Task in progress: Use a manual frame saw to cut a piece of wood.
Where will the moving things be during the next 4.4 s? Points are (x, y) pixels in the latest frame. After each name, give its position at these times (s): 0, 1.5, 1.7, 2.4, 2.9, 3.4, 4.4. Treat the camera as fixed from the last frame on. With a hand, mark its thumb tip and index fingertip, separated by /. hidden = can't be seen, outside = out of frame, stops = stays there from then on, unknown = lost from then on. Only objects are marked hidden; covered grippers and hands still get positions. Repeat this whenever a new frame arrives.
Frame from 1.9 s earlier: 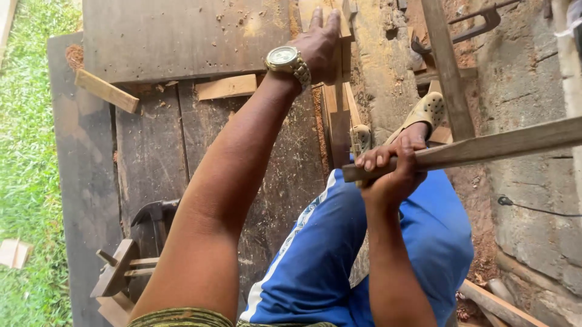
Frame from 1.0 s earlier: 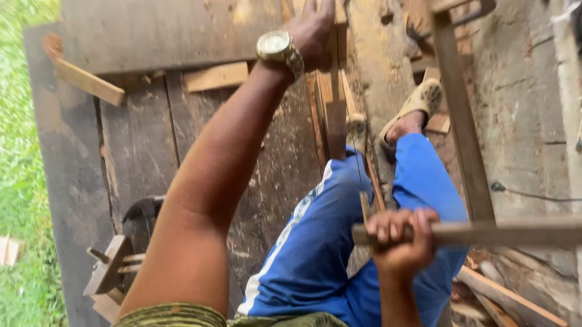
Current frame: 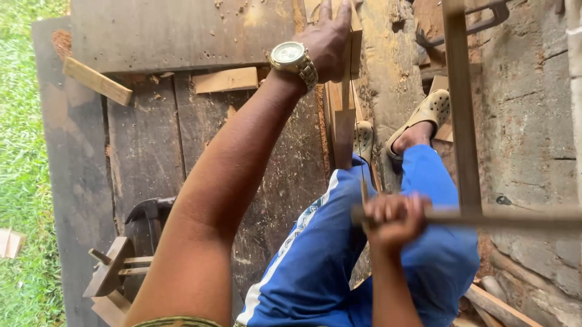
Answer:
wooden frame saw: (460, 100) (469, 84) (475, 80) (474, 73) (478, 136) (478, 79) (475, 49)
left hand: (322, 60)/outside (344, 80)/outside (341, 79)/outside (333, 55)/outside (321, 61)/outside (325, 69)/outside (331, 41)/outside
right hand: (420, 198)/(398, 214) (418, 133)/(410, 147) (423, 131)/(416, 143) (425, 131)/(405, 151) (445, 299)/(440, 301) (431, 171)/(414, 190) (444, 121)/(426, 141)

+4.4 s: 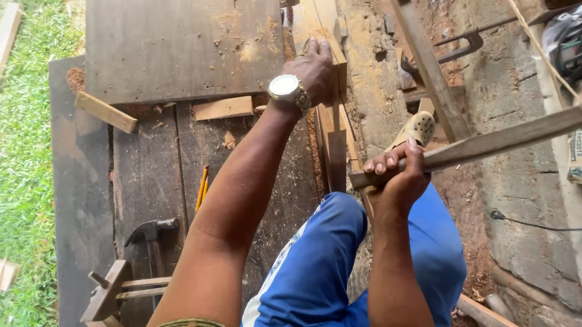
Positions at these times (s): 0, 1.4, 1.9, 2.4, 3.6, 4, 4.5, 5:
wooden frame saw: (435, 82) (448, 104) (469, 124) (459, 83) (447, 117) (460, 126) (443, 93) (447, 140)
left hand: (316, 75)/(323, 35) (321, 96)/(322, 35) (325, 104)/(322, 40) (319, 93)/(322, 35) (320, 90)/(324, 33) (322, 105)/(322, 44) (315, 95)/(320, 38) (321, 96)/(322, 37)
right hand: (416, 142)/(402, 160) (412, 210)/(427, 208) (443, 274)/(467, 265) (414, 153)/(428, 150) (413, 224)/(429, 219) (421, 232)/(442, 223) (397, 156)/(404, 163) (412, 263)/(431, 258)

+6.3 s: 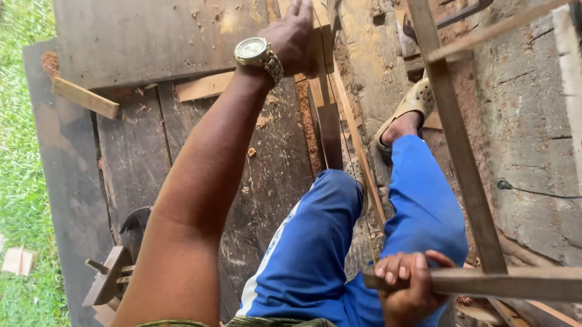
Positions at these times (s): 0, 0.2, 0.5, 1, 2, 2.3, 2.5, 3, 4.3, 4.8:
wooden frame saw: (450, 118) (438, 88) (446, 79) (430, 64) (445, 98) (432, 89) (429, 56) (434, 92) (447, 123) (446, 96)
left hand: (312, 74)/outside (304, 64)/outside (307, 75)/outside (306, 71)/outside (305, 73)/(301, 2) (303, 61)/outside (297, 68)/outside (299, 62)/outside (303, 60)/outside (295, 58)/(303, 2)
right hand: (416, 257)/(433, 249) (395, 184)/(405, 183) (399, 170)/(414, 166) (389, 136)/(400, 137) (402, 206)/(414, 202) (398, 211)/(406, 209) (385, 133)/(394, 135) (397, 211)/(404, 211) (413, 259)/(427, 253) (407, 217)/(422, 211)

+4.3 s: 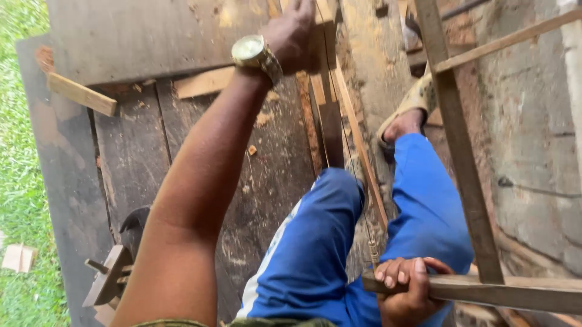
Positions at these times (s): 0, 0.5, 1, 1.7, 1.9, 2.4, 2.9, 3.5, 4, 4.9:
wooden frame saw: (455, 127) (457, 101) (450, 59) (450, 70) (461, 100) (456, 63) (446, 88) (439, 80) (454, 42) (464, 159)
left hand: (310, 60)/outside (301, 58)/(310, 2) (314, 68)/outside (293, 44)/(310, 0) (300, 55)/(311, 4) (301, 51)/outside (316, 62)/outside (322, 69)/outside (321, 69)/outside (299, 312)/(307, 286)
right hand: (418, 264)/(432, 258) (413, 222)/(428, 216) (402, 144)/(412, 146) (399, 141)/(414, 142) (413, 222)/(435, 214) (399, 142)/(417, 143) (403, 210)/(418, 207) (420, 271)/(436, 264) (411, 224)/(427, 219) (402, 316)/(421, 298)

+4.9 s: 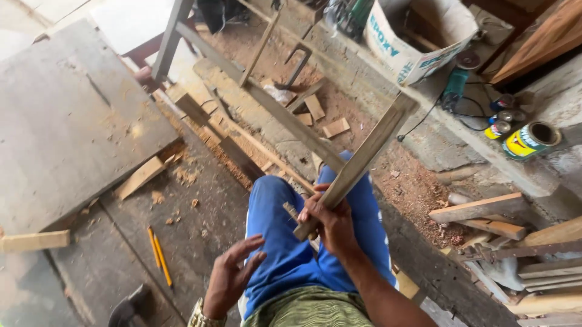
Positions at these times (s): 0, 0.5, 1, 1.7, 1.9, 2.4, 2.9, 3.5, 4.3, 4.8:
wooden frame saw: (264, 100) (271, 95) (262, 92) (266, 89) (266, 87) (271, 92) (268, 92) (259, 87) (221, 63) (264, 91)
left hand: (264, 258)/(262, 240) (327, 325)/(369, 295) unknown
right hand: (310, 202)/(316, 187) (319, 190)/(319, 169) (321, 184)/(319, 184) (322, 180)/(321, 191) (322, 179)/(323, 189) (321, 181)/(322, 189) (327, 185)/(323, 190) (329, 180)/(329, 196) (266, 131)/(268, 143) (314, 172)/(313, 185)

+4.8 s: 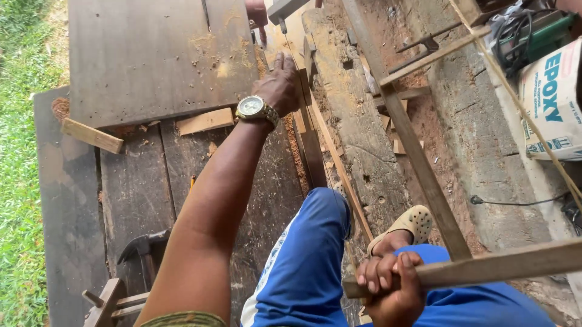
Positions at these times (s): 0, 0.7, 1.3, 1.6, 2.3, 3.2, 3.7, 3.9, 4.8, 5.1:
wooden frame saw: (400, 118) (402, 125) (384, 83) (408, 145) (406, 144) (394, 124) (400, 141) (396, 132) (382, 92) (402, 140)
right hand: (406, 252)/(396, 265) (401, 238)/(392, 252) (369, 150)/(361, 167) (403, 256)/(394, 265) (399, 254)/(390, 264) (385, 231)/(377, 240) (391, 245)/(384, 258) (388, 232)/(377, 246) (361, 154)/(355, 170) (392, 243)/(384, 256)

